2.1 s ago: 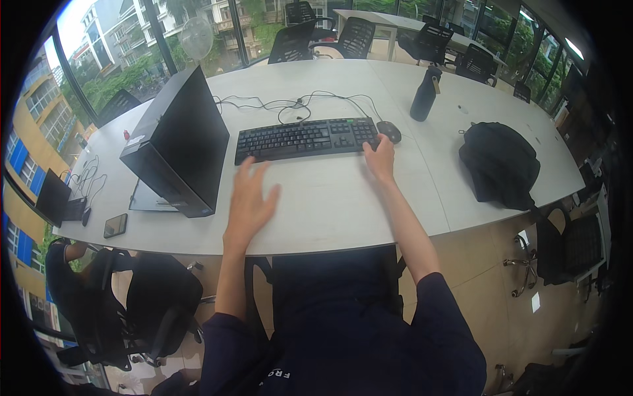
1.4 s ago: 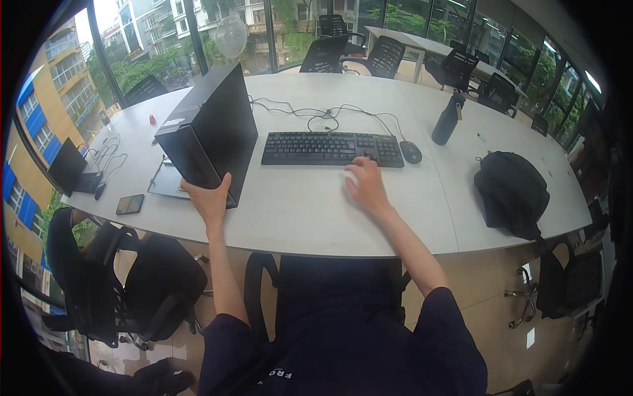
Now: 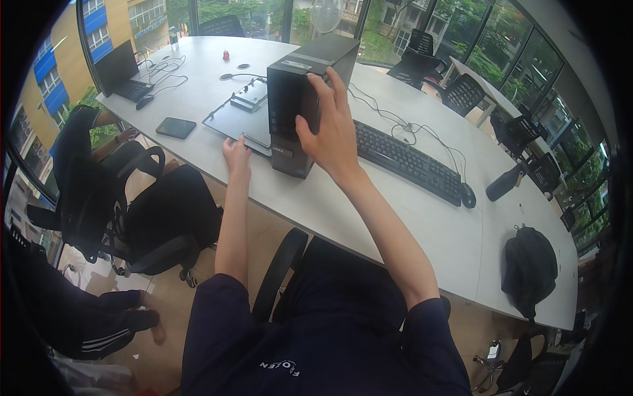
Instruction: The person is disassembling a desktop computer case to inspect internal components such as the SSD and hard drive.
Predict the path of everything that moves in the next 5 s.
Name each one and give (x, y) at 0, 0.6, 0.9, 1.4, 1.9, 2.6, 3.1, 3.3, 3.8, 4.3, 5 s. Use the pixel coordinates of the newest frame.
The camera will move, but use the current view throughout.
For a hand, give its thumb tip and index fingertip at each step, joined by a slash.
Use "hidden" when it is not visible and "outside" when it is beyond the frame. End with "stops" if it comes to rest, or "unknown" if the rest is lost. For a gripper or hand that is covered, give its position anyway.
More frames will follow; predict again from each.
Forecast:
black desktop computer case: (309, 104) (309, 104) (315, 101) (325, 102) (351, 122) (363, 130) (393, 143) (398, 145) (396, 138) stops
gray metal side panel: (242, 117) (244, 108) (241, 105) (255, 118) (277, 152) (289, 182) (332, 228) (348, 236) (349, 244) stops
left hand: (243, 136)/(233, 136) (248, 139)/(234, 129) (246, 139)/(232, 127) (248, 147)/(234, 135) (271, 192)/(264, 181) (305, 221)/(303, 212) (371, 254)/(379, 268) (392, 254)/(400, 272) (396, 264)/(398, 281) (394, 261)/(406, 279) (402, 328)/(403, 315)
right hand: (302, 118)/(313, 76) (304, 106)/(313, 73) (264, 90)/(283, 62) (280, 88)/(288, 76) (344, 122)/(352, 85) (374, 152)/(435, 116) (443, 176)/(468, 124) (452, 175)/(470, 123) (453, 157)/(460, 120) (407, 235)/(412, 221) (391, 235)/(402, 220)

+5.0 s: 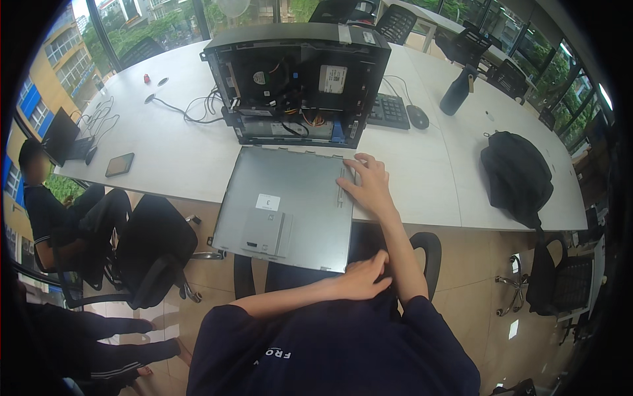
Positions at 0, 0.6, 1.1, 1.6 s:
gray metal side panel: (287, 207) (292, 204) (343, 229) (427, 199)
left hand: (388, 277)/(386, 262) (225, 225)/(215, 228) (275, 253)/(282, 241) (381, 210)/(367, 214)
right hand: (341, 184)/(348, 164) (341, 176)/(350, 163) (399, 224)/(415, 188) (469, 198)/(482, 180)

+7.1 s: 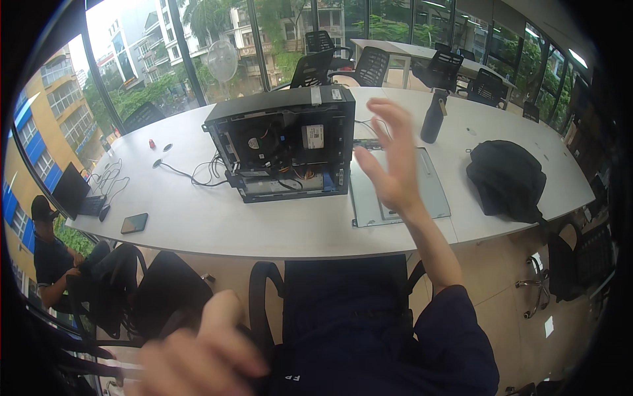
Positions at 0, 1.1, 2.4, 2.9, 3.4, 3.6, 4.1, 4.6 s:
black desktop computer case: (284, 144) (310, 157) (303, 144) (294, 143) (292, 143) stops
black Lexar SSD: hidden hidden hidden hidden hidden (262, 169) (268, 176) (271, 206)
black SSD cable: hidden hidden hidden hidden hidden (294, 177) (294, 177) (295, 192)
left hand: outside (275, 224)/(245, 206) (291, 239)/(297, 227) (299, 325)/(272, 318) (305, 277)/(302, 274) (256, 184)/(254, 173) (269, 178)/(266, 171) (279, 206)/(275, 202)
right hand: (359, 156)/(381, 111) (362, 206)/(372, 192) (348, 176)/(351, 165) (344, 171)/(348, 158) (342, 170)/(346, 158) (341, 170)/(346, 157) (343, 167)/(351, 154) (314, 194)/(314, 210)

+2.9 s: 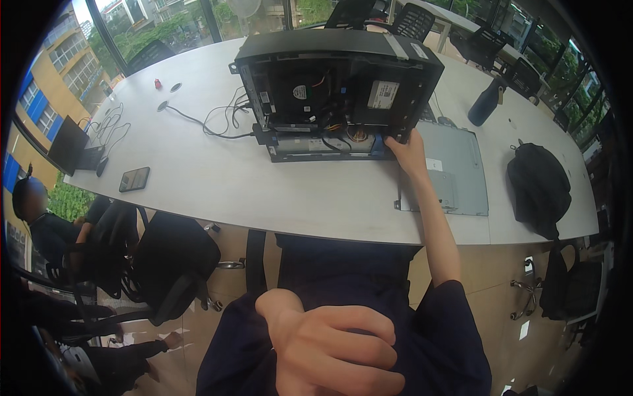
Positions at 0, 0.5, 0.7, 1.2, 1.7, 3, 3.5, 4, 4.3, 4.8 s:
black Lexar SSD: hidden hidden (301, 128) (305, 135) (303, 172) (328, 186) (325, 189) (331, 194) (325, 196) (323, 198)
black SSD cable: hidden hidden (339, 143) (339, 143) (338, 162) (340, 149) (341, 155) (345, 152) (353, 147) (348, 146)
left hand: (398, 394)/outside (374, 303)/(374, 304) (289, 145)/(288, 131) (303, 137)/(300, 129) (313, 172)/(308, 166) (332, 200)/(329, 159) (327, 203)/(321, 162) (332, 206)/(327, 165) (320, 212)/(323, 170) (329, 208)/(323, 169)
right hand: (389, 139)/(394, 124) (386, 137)/(391, 123) (387, 137)/(392, 123) (390, 135)/(399, 120) (358, 164)/(353, 181) (336, 157)/(339, 175) (344, 150)/(343, 165) (326, 167)/(329, 179) (334, 157)/(345, 169) (331, 182)/(335, 171)

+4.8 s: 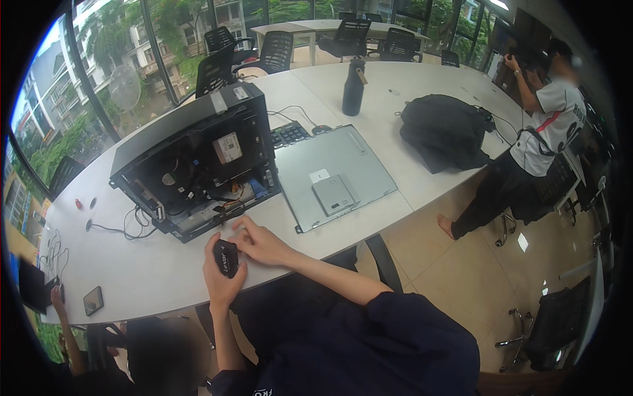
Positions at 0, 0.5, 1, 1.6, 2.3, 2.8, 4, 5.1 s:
black desktop computer case: (201, 163) (201, 163) (201, 163) (201, 163) (201, 163) (201, 163) (213, 156) (199, 169)
black Lexar SSD: (226, 258) (268, 242) (355, 151) (340, 161) (325, 160) (321, 159) (285, 175) (285, 175)
Dell drive with white label: (228, 148) (228, 148) (228, 148) (228, 148) (228, 148) (228, 148) (228, 148) (280, 217)
left hand: (241, 263)/(219, 233) (267, 274)/(237, 231) (262, 264)/(262, 258) (269, 265)/(267, 259) (234, 225)/(226, 208) (210, 166)/(197, 156) (202, 158)/(198, 161) (244, 230)/(252, 239)
right hand: (232, 241)/(234, 229) (274, 232)/(276, 229) (368, 156)/(378, 152) (356, 165)/(355, 152) (346, 166)/(351, 159) (337, 168)/(340, 156) (272, 97)/(264, 95) (290, 218)/(286, 205)

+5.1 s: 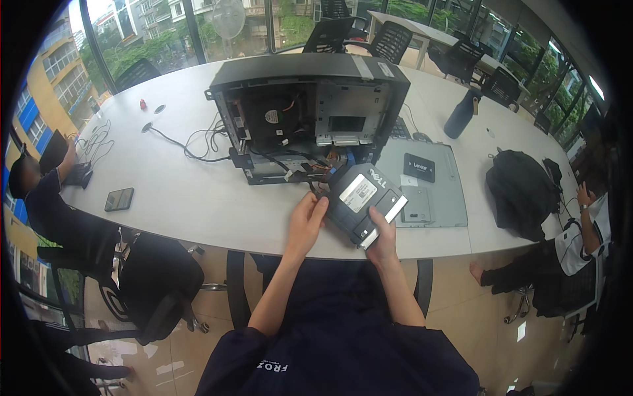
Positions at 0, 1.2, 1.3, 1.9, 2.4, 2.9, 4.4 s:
black SATA drive cable: (312, 186) (288, 189) (292, 195) (294, 192) (292, 193) (292, 194) (288, 197)
left hand: (323, 197)/(325, 210) (307, 195)/(310, 204) (313, 201)/(319, 204) (319, 189)/(325, 200) (314, 191)/(324, 196) (312, 193)/(322, 197) (308, 192)/(313, 203)

